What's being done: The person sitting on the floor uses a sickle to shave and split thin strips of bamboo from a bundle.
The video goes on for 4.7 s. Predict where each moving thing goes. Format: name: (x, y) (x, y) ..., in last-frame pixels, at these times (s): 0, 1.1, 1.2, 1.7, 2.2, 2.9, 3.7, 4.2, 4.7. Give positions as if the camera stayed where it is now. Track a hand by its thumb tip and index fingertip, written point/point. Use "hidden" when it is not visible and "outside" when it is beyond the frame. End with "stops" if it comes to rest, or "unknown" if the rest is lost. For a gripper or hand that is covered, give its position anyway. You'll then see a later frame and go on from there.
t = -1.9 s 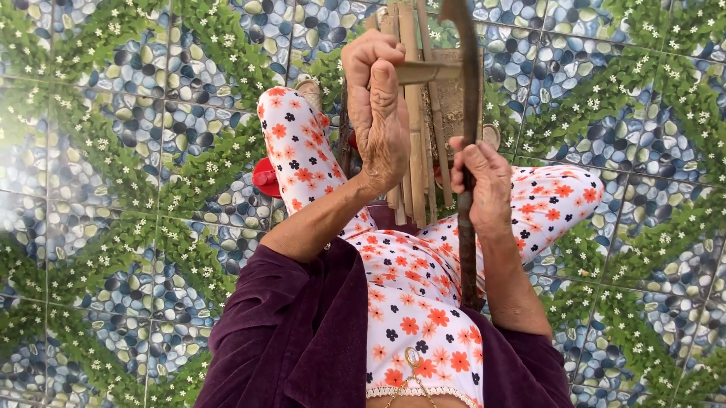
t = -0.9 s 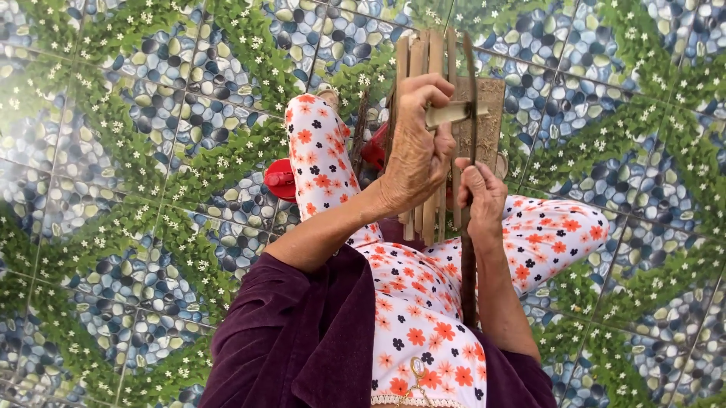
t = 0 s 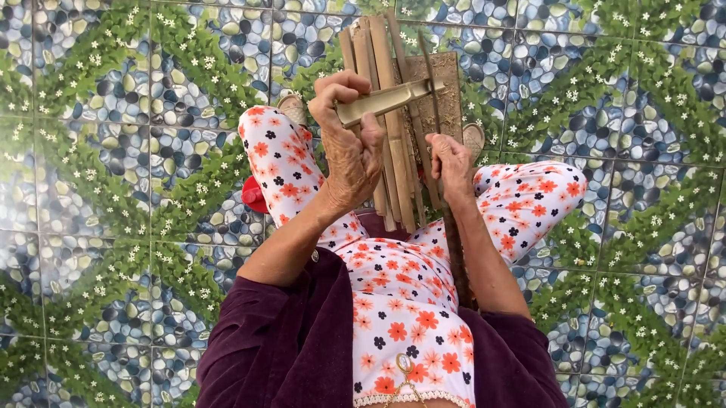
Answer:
split bamboo piece: (386, 101) (386, 93) (385, 91) (382, 88) (385, 77) (388, 74) (393, 72) (391, 64) (383, 55)
long-handled sickle: (438, 136) (442, 144) (442, 141) (438, 132) (434, 125) (416, 129) (453, 115) (450, 111) (428, 111)
left hand: (367, 118)/(353, 91) (364, 104)/(348, 80) (370, 102)/(345, 76) (365, 98)/(334, 63) (367, 81)/(338, 50) (373, 82)/(348, 46) (379, 84)/(351, 47) (378, 71)/(343, 35) (359, 56)/(343, 35)
right hand: (437, 137)/(426, 136) (433, 153)/(441, 145) (437, 153)/(438, 140) (439, 141)/(437, 128) (432, 134)/(435, 122) (412, 148)/(415, 125) (452, 120)/(452, 111) (450, 119)/(448, 106) (427, 121)/(433, 100)

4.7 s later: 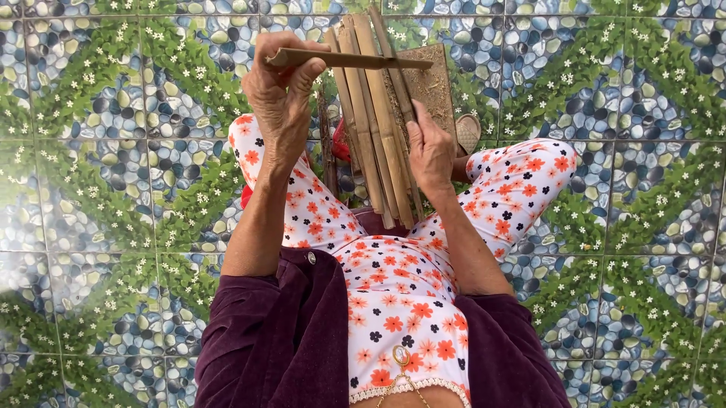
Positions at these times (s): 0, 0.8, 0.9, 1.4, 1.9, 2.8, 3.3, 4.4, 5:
split bamboo piece: (349, 60) (361, 65) (362, 65) (376, 75) (382, 91) (381, 83) (382, 84) (385, 105) (363, 100)
long-handled sickle: (413, 110) (436, 109) (433, 108) (439, 112) (441, 123) (416, 130) (416, 132) (425, 128) (447, 128)
left hand: (326, 63)/(307, 45) (344, 65)/(336, 48) (352, 69)/(339, 48) (375, 94)/(360, 65) (383, 120)/(370, 89) (384, 105)/(366, 76) (388, 104)/(370, 75) (398, 125)/(381, 100) (323, 124)/(305, 120)
right hand: (413, 120)/(417, 99) (436, 115)/(437, 101) (433, 116)/(436, 102) (434, 115)/(429, 107) (444, 121)/(431, 115) (411, 142)/(410, 122) (411, 143)/(411, 121) (422, 137)/(414, 127) (448, 128)/(438, 122)

